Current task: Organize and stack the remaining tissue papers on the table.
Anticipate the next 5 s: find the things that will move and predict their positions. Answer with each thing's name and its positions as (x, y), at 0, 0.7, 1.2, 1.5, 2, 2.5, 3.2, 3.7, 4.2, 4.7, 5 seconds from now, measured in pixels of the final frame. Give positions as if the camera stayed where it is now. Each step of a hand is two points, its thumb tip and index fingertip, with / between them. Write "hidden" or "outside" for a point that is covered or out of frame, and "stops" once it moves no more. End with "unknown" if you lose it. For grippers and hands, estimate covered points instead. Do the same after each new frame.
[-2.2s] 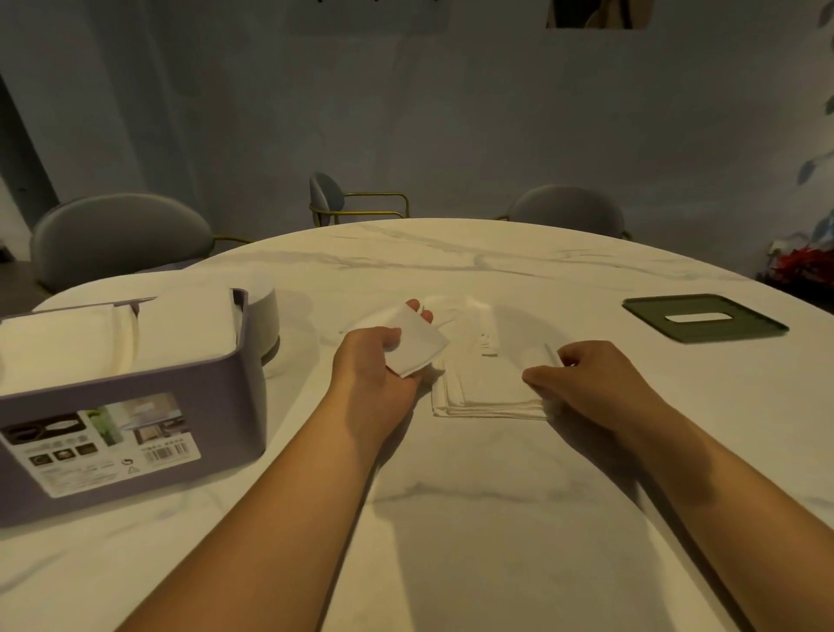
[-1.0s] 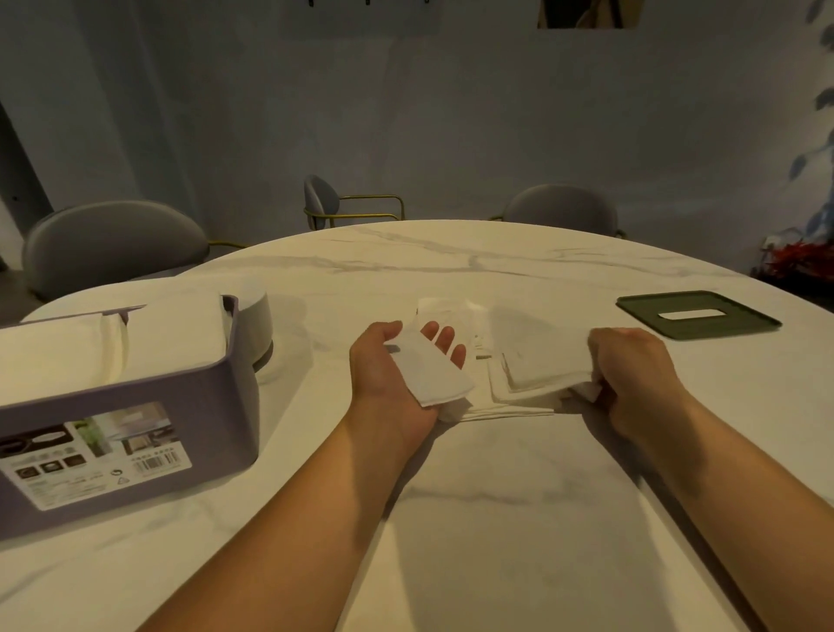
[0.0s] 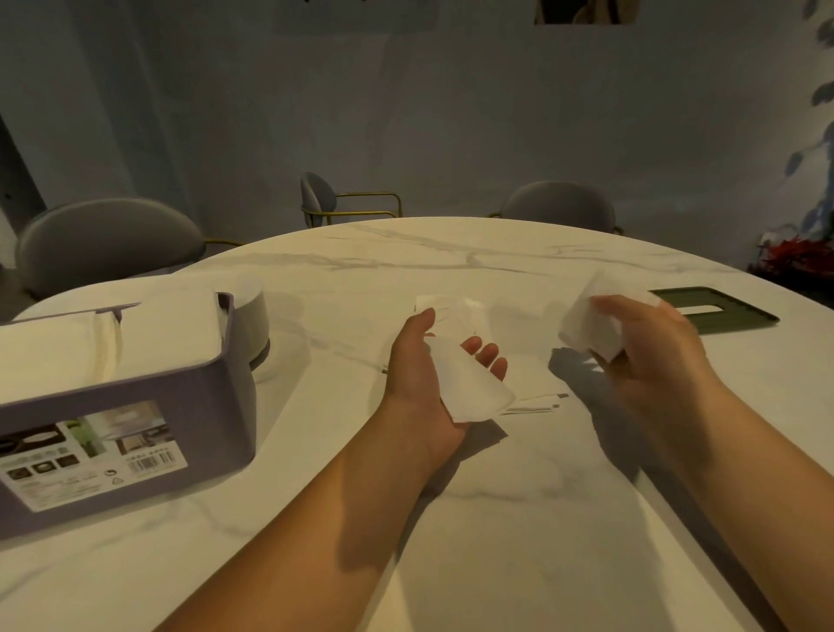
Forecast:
stack of white tissues: (465, 382) (463, 378) (444, 359) (440, 353) (444, 359) (442, 359) (449, 369) (434, 368) (468, 326) (473, 320) (452, 344)
folded white tissue: (602, 317) (472, 346) (453, 351) (446, 346) (449, 353) (447, 353) (455, 357) (447, 362) (493, 317) (487, 309) (463, 324)
left hand: (443, 305)/(462, 326) (421, 304)/(479, 317) (392, 305)/(450, 317) (394, 311)/(441, 320) (403, 314)/(441, 329) (403, 319)/(439, 331) (406, 320)/(447, 331) (389, 317)/(441, 327) (406, 310)/(451, 324) (426, 294)/(447, 322) (417, 290)/(455, 303)
right hand: (592, 303)/(585, 289) (462, 368)/(469, 305) (459, 350)/(441, 342) (469, 380)/(454, 335) (478, 346)/(451, 347) (478, 375)/(455, 337) (472, 354)/(452, 341) (442, 422)/(426, 354) (531, 308)/(524, 304) (504, 302)/(494, 294) (494, 308)/(479, 327)

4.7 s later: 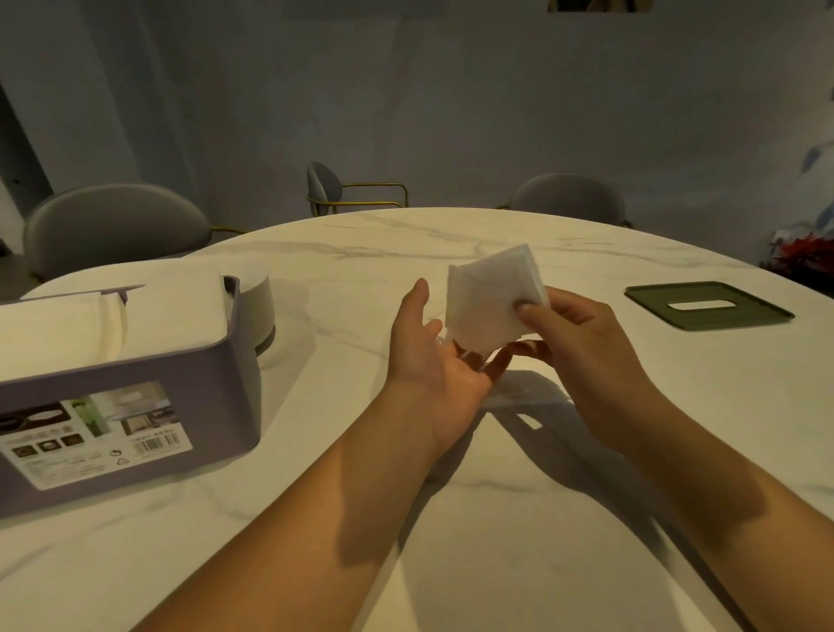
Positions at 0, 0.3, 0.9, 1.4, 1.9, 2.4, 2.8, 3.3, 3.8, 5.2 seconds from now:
stack of white tissues: (482, 309) (460, 333) (466, 360) (456, 349) (414, 345) (416, 352) (417, 354) (416, 354) (427, 355) (453, 359)
folded white tissue: (496, 297) (472, 312) (547, 285) (461, 336) hidden hidden hidden hidden hidden hidden
folded white tissue: hidden hidden hidden hidden (509, 372) (509, 372) (514, 369) (527, 354) (552, 328) (457, 335)
left hand: (434, 282)/(455, 311) (426, 277)/(464, 291) (438, 297)/(482, 316) (407, 289)/(468, 295) (381, 293)/(427, 304) (381, 298)/(427, 312) (382, 294)/(428, 312) (381, 295)/(422, 315) (397, 288)/(442, 313) (404, 287)/(468, 302)
right hand: (515, 290)/(505, 282) (505, 296)/(488, 315) (538, 295)/(540, 284) (485, 354)/(458, 348) (531, 360)/(549, 363) (557, 335)/(555, 341) (535, 364)/(549, 345) (545, 347)/(545, 352) (576, 324)/(571, 310) (482, 337)/(461, 327)

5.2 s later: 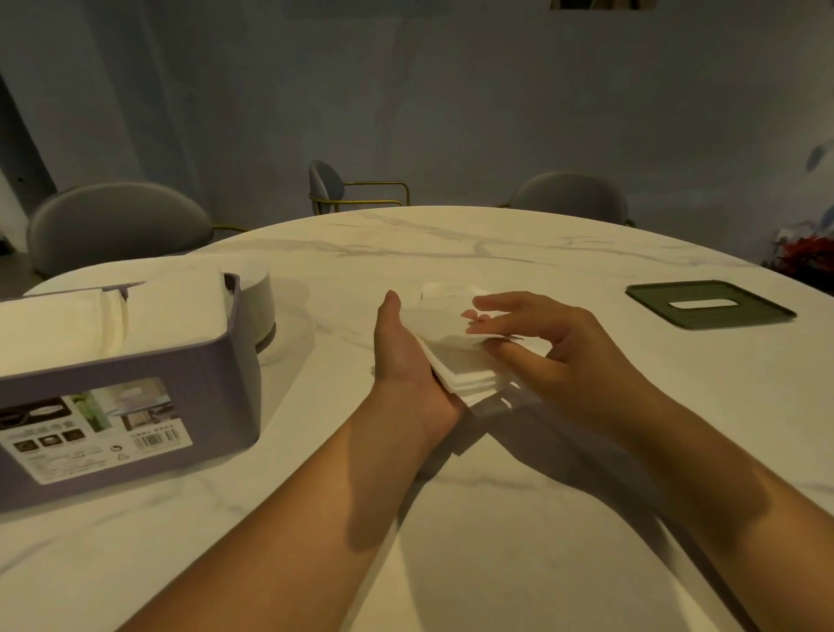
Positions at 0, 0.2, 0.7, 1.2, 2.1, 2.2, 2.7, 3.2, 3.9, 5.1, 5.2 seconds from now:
stack of white tissues: (452, 357) (442, 348) (397, 343) (424, 350) (449, 353) (451, 347) (474, 317) (504, 345) (508, 351) (26, 278) outside
folded white tissue: hidden hidden (503, 382) (549, 334) (452, 344) hidden hidden hidden hidden hidden hidden
left hand: (404, 285)/(468, 300) (385, 284)/(452, 301) (342, 289)/(408, 305) (369, 283)/(437, 306) (425, 288)/(460, 300) (424, 304)/(465, 303) (449, 303)/(447, 290) (481, 348)/(470, 285) (483, 347)/(460, 284) outside/(9, 190) outside
right hand: (481, 334)/(460, 324) (502, 318)/(481, 321) (533, 366)/(548, 369) (577, 325)/(581, 313) (466, 354)/(451, 353) (492, 315)/(472, 300) (509, 317)/(510, 291) (526, 304)/(525, 280) (524, 366)/(530, 300) (1, 258)/(55, 232) outside/(10, 238)

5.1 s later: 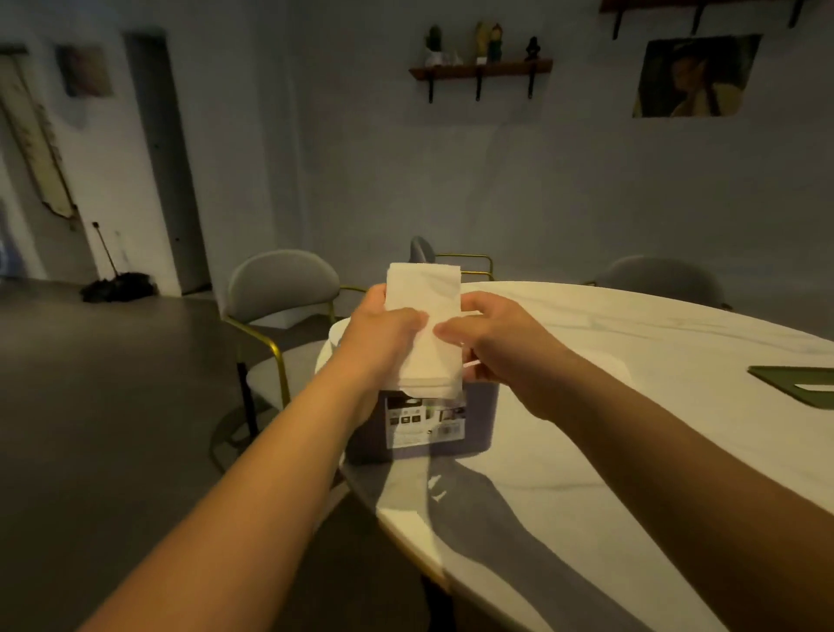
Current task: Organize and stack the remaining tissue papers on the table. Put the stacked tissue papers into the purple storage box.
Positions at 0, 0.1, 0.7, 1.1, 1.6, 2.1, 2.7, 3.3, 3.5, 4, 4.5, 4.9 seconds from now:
stack of white tissues: (425, 328) (402, 322) (380, 352) (378, 360) stops
second stack of white tissues: (588, 385) (588, 385) (588, 385) (588, 385) (588, 385) (588, 385) (579, 387) (616, 378) (636, 372) (652, 352) (601, 382) (598, 401)
left hand: (420, 308)/(408, 282) (392, 304)/(389, 284) (373, 360)/(357, 297) (385, 371)/(372, 349) (419, 361)/(412, 338) (564, 349)/(555, 317) (573, 393)/(561, 381) (620, 384)/(622, 365) (592, 359)/(606, 357) (603, 344)/(615, 349) (583, 354)/(615, 363) (586, 353)/(608, 365)
right hand: (428, 318)/(435, 306) (407, 316)/(414, 307) (384, 361)/(403, 360) (383, 380)/(383, 364) (452, 321)/(454, 328) (590, 399)/(592, 372) (601, 398)/(603, 381) (626, 397)/(620, 390) (649, 381)/(638, 381) (656, 364)/(671, 346) (632, 364)/(609, 374) (703, 368)/(704, 366)

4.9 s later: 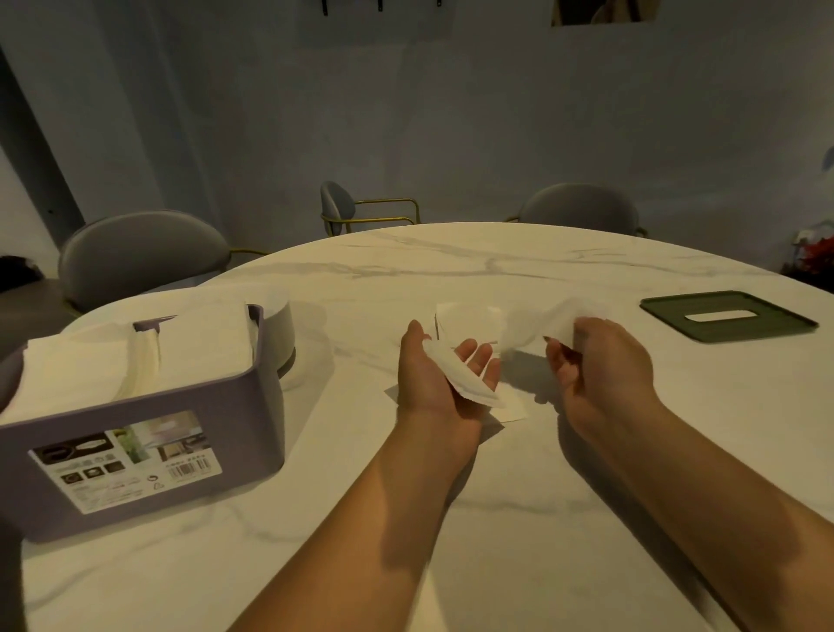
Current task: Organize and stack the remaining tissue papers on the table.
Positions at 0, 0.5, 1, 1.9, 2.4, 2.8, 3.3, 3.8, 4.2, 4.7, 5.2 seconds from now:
second stack of white tissues: (459, 371) (469, 366) (391, 360) (449, 373) (471, 379) (455, 369) (438, 371) (426, 371) (428, 370) (432, 376) (437, 373)
folded white tissue: (506, 399) (506, 399) (506, 399) (533, 336) (523, 320) (458, 357) (444, 366) hidden hidden hidden hidden
folded white tissue: (469, 322) (469, 322) (469, 322) (469, 322) (469, 322) (469, 322) (469, 322) (465, 325) (466, 320) (510, 367) (514, 354)
left hand: (427, 316)/(460, 326) (439, 297)/(491, 321) (342, 312)/(384, 323) (409, 309)/(450, 325) (451, 314)/(493, 338) (422, 309)/(474, 325) (401, 316)/(449, 332) (386, 322)/(427, 339) (387, 321)/(431, 336) (393, 322)/(440, 340) (402, 316)/(447, 337)
right hand: (575, 317)/(575, 314) (480, 348)/(468, 345) (499, 358)/(503, 332) (540, 333)/(536, 341) (549, 320)/(532, 327) (470, 350)/(442, 329) (458, 362)/(439, 370) (484, 367)/(480, 350) (484, 362)/(496, 377) (526, 398)/(533, 398) (542, 374)/(525, 366)

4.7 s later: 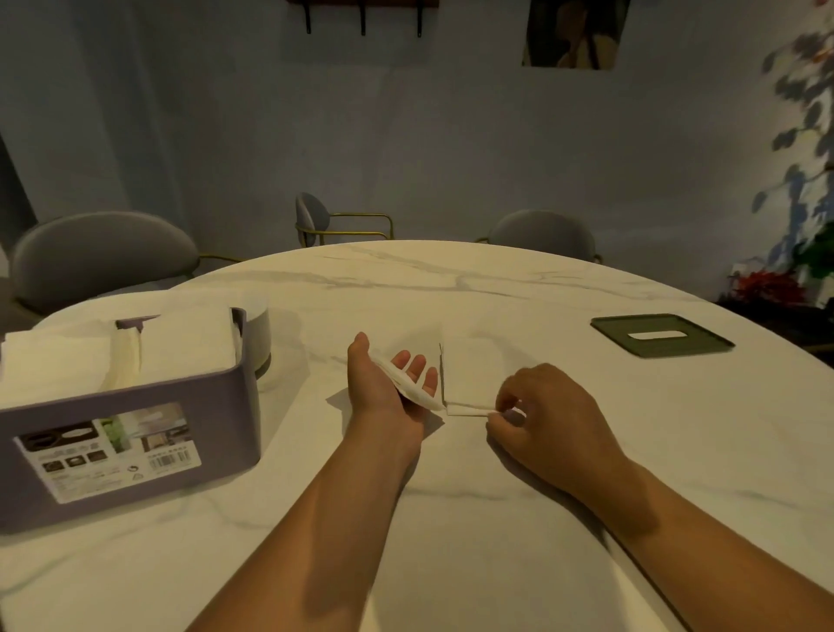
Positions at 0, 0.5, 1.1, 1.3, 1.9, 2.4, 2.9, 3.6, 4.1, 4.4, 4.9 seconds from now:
second stack of white tissues: (404, 381) (408, 377) (436, 379) (454, 385) (400, 364) (405, 373) (410, 374) (433, 378) (465, 396) (451, 387) (455, 380)
folded white tissue: (474, 373) (479, 362) (528, 335) (489, 334) hidden hidden hidden hidden hidden hidden hidden
folded white tissue: hidden hidden (476, 378) (476, 378) (476, 378) (482, 362) (499, 363) (531, 342) (478, 366) (474, 368) (530, 323)
left hand: (370, 329)/(413, 347) (378, 324)/(419, 345) (415, 317)/(450, 338) (430, 315)/(478, 336) (361, 316)/(406, 325) (376, 321)/(414, 332) (377, 321)/(424, 336) (405, 318)/(444, 337) (424, 317)/(494, 338) (398, 318)/(458, 322) (413, 319)/(455, 330)
right hand: (488, 402)/(495, 402) (503, 381)/(488, 373) (555, 343)/(548, 347) (506, 351)/(496, 335) (486, 397)/(470, 404) (502, 372)/(492, 361) (519, 370)/(506, 376) (541, 347)/(542, 352) (491, 384)/(462, 370) (475, 390)/(461, 374) (558, 302)/(561, 291)

